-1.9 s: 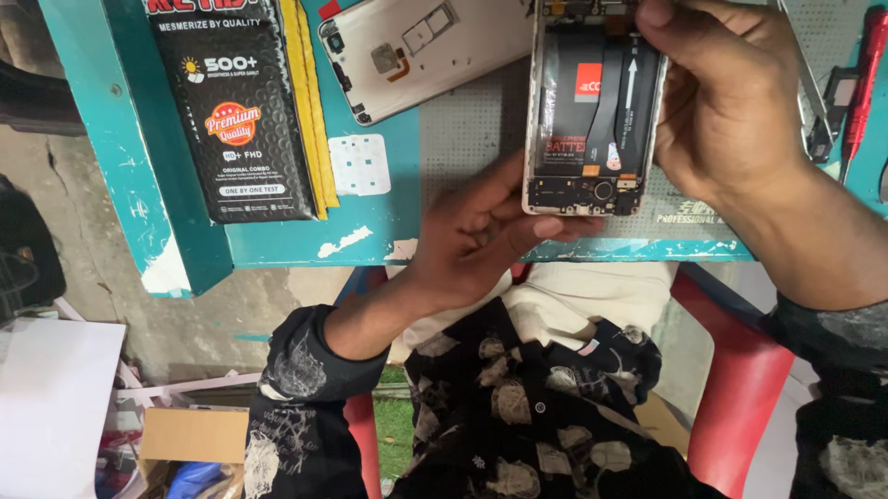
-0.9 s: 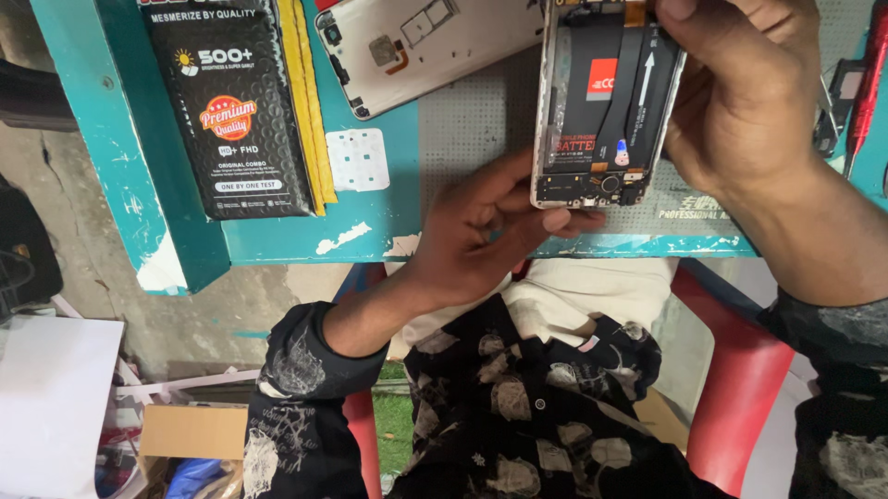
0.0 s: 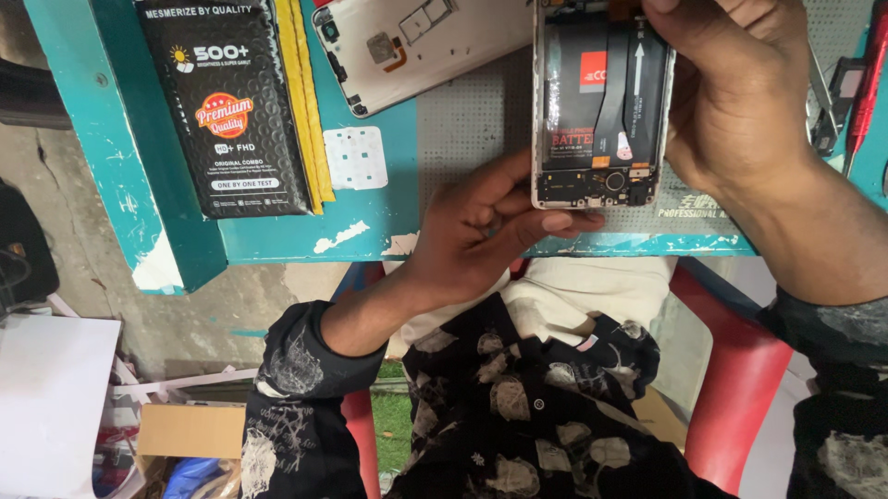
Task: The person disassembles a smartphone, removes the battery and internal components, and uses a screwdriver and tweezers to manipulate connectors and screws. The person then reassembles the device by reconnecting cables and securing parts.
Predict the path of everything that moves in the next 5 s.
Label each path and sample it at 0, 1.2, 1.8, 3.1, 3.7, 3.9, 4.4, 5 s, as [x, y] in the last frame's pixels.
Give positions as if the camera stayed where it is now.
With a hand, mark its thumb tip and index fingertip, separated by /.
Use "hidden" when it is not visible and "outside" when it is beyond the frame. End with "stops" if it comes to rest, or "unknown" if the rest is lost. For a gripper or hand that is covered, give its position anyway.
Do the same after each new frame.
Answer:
opened smartphone with exposed battery: [601, 80] [610, 80] [612, 78] [579, 67] [536, 168] [529, 164] [533, 157] [519, 109]
left hand: [553, 219]/[563, 148] [557, 217]/[569, 157] [559, 218]/[572, 165] [554, 212]/[564, 158] [543, 210]/[550, 168] [534, 194]/[545, 160] [544, 196]/[549, 174] [492, 180]/[520, 161]
right hand: [664, 11]/[663, 34] [694, 24]/[665, 45] [690, 12]/[667, 40] [662, 72]/[614, 34] [595, 147]/[562, 111] [594, 144]/[558, 107] [605, 141]/[574, 108] [601, 126]/[581, 95]

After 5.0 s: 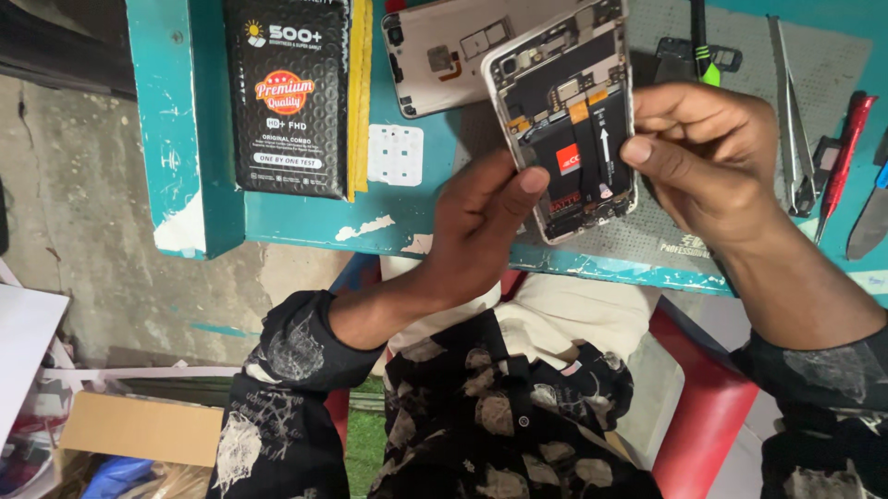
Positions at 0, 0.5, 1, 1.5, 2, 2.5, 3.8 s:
opened smartphone with exposed battery: [566, 122] [568, 145] [577, 159] [567, 150] [576, 152] [585, 151] [589, 158]
left hand: [538, 178]/[559, 167] [535, 172]/[559, 166] [544, 180]/[555, 162] [544, 174]/[553, 142] [555, 183]/[563, 150] [558, 188]/[567, 147] [562, 198]/[564, 162]
right hand: [634, 146]/[619, 118] [625, 176]/[617, 107] [590, 179]/[616, 127] [570, 189]/[574, 151] [578, 179]/[578, 148] [588, 185]/[586, 152] [593, 196]/[590, 168]

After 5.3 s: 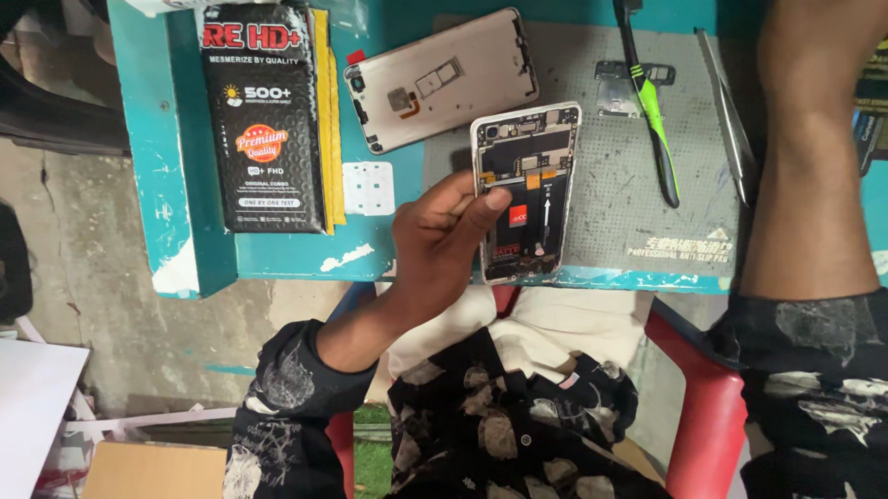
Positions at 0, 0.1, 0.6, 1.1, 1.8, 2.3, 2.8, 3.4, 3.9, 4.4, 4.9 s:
opened smartphone with exposed battery: [526, 194] [524, 195] [532, 200] [525, 199] [522, 198] [524, 195] [522, 188] [520, 188] [523, 260] [524, 262] [542, 173]
black cleaner bottle with white label: hidden hidden [663, 108] [643, 105] [636, 108] hidden hidden hidden [757, 64] [757, 64] hidden
green and black toothbrush: [648, 97] [648, 97] [648, 97] [648, 97] [648, 97] [648, 97] [648, 97] hidden hidden [665, 229] [727, 158]
left hand: [498, 197]/[518, 178] [496, 196]/[515, 175] [498, 194]/[519, 181] [490, 190]/[516, 186] [488, 187]/[517, 188] [486, 187]/[513, 178] [487, 181]/[515, 176] [486, 182]/[514, 173] [496, 248]/[515, 239] [498, 247]/[518, 241] [508, 169]/[528, 155]
right hand: outside outside [633, 134]/[654, 81] [665, 132]/[623, 109] [643, 132]/[616, 102] [753, 55]/[767, 48] unknown

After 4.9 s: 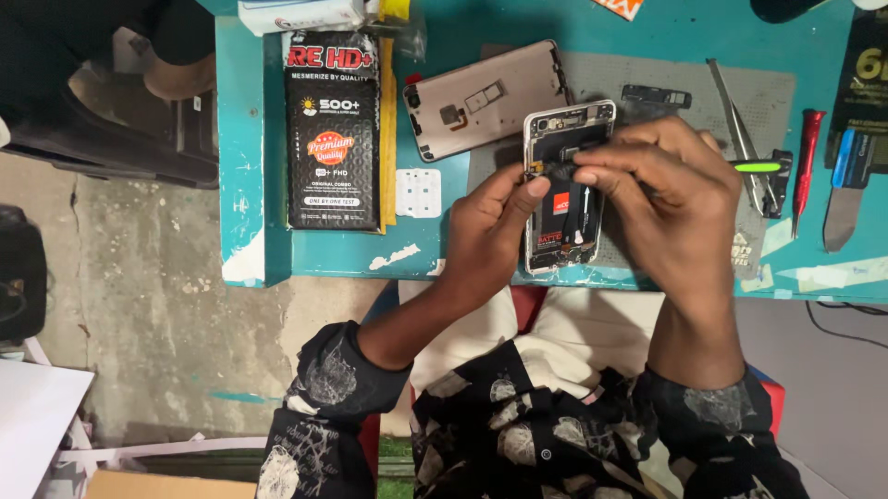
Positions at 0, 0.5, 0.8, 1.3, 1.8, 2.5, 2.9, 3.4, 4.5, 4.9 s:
green and black toothbrush: [721, 166] [727, 159] [715, 164] [706, 184] [674, 182] [693, 148] [685, 148] [694, 132] [693, 142] [700, 148]
right hand: [577, 172]/[586, 157] [572, 162]/[579, 148] [569, 165]/[583, 156] [576, 169]/[588, 160] [601, 174]/[615, 162] [586, 158]/[585, 159] [576, 161]/[573, 166] [579, 164]/[579, 156] [607, 156]/[579, 162] [597, 162]/[593, 156]

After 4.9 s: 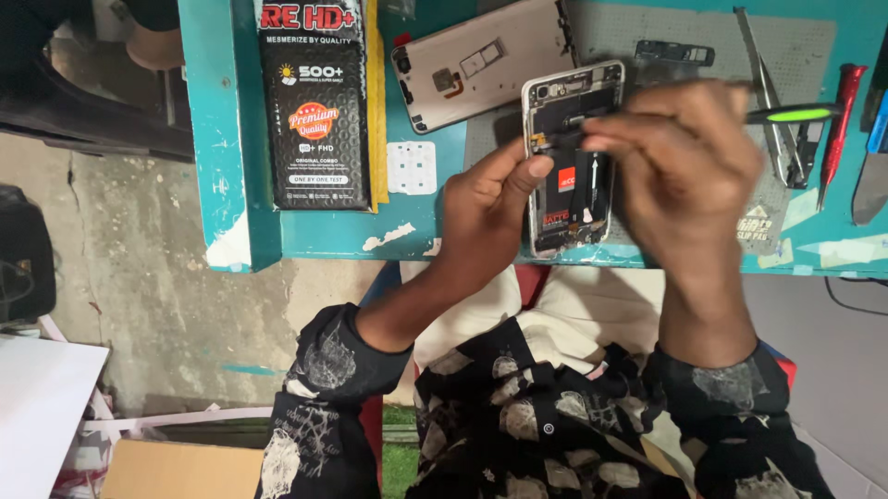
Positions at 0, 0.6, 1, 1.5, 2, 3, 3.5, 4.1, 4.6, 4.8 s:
opened smartphone with exposed battery: [572, 159] [583, 165] [590, 167] [596, 173] [599, 171] [594, 170] [596, 169] [586, 149] [574, 156] [575, 156]
green and black toothbrush: [721, 121] [712, 161] [710, 159] [718, 156] [720, 155] [724, 156] [725, 156] [682, 176] [599, 177] [599, 174]
left hand: [545, 166]/[558, 144] [545, 178]/[559, 160] [548, 187]/[561, 169] [550, 197]/[563, 172] [553, 196]/[565, 180] [549, 193]/[562, 168] [545, 194]/[556, 168] [551, 177]/[560, 149] stops
right hand: [603, 138]/[597, 131] [585, 176]/[612, 164] [569, 180]/[598, 171] [605, 183]/[605, 170] [590, 181]/[600, 172] [591, 176]/[604, 166] [585, 175]/[599, 169] [660, 181]/[676, 160] [592, 168]/[605, 160] [595, 167]/[605, 160]

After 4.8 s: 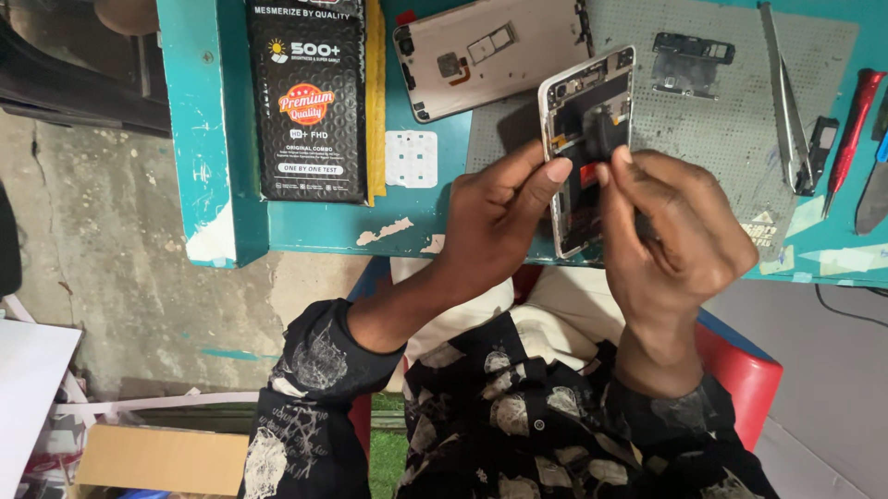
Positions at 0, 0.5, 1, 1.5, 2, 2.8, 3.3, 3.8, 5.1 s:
opened smartphone with exposed battery: [587, 148] [580, 148] [577, 141] [577, 145] [581, 145] [580, 151] [586, 163] [589, 165] [600, 164]
green and black toothbrush: [613, 169] [606, 172] [597, 166] [621, 217] [597, 168] [611, 156] [679, 143] [725, 127] [764, 137]
left hand: [561, 167]/[572, 138] [562, 166]/[571, 132] [555, 164]/[563, 121] [555, 168]/[566, 129] [558, 166]/[571, 131] [550, 161]/[571, 142] [540, 159]/[564, 134] [543, 169]/[563, 141] [546, 178]/[561, 142]
right hand: [609, 162]/[621, 155] [592, 173]/[602, 167] [582, 177]/[593, 173] [592, 173]/[593, 165] [582, 156]/[597, 149] [621, 153]/[626, 146] [608, 143]/[610, 154] [608, 149]/[609, 154] [612, 158]/[629, 177]

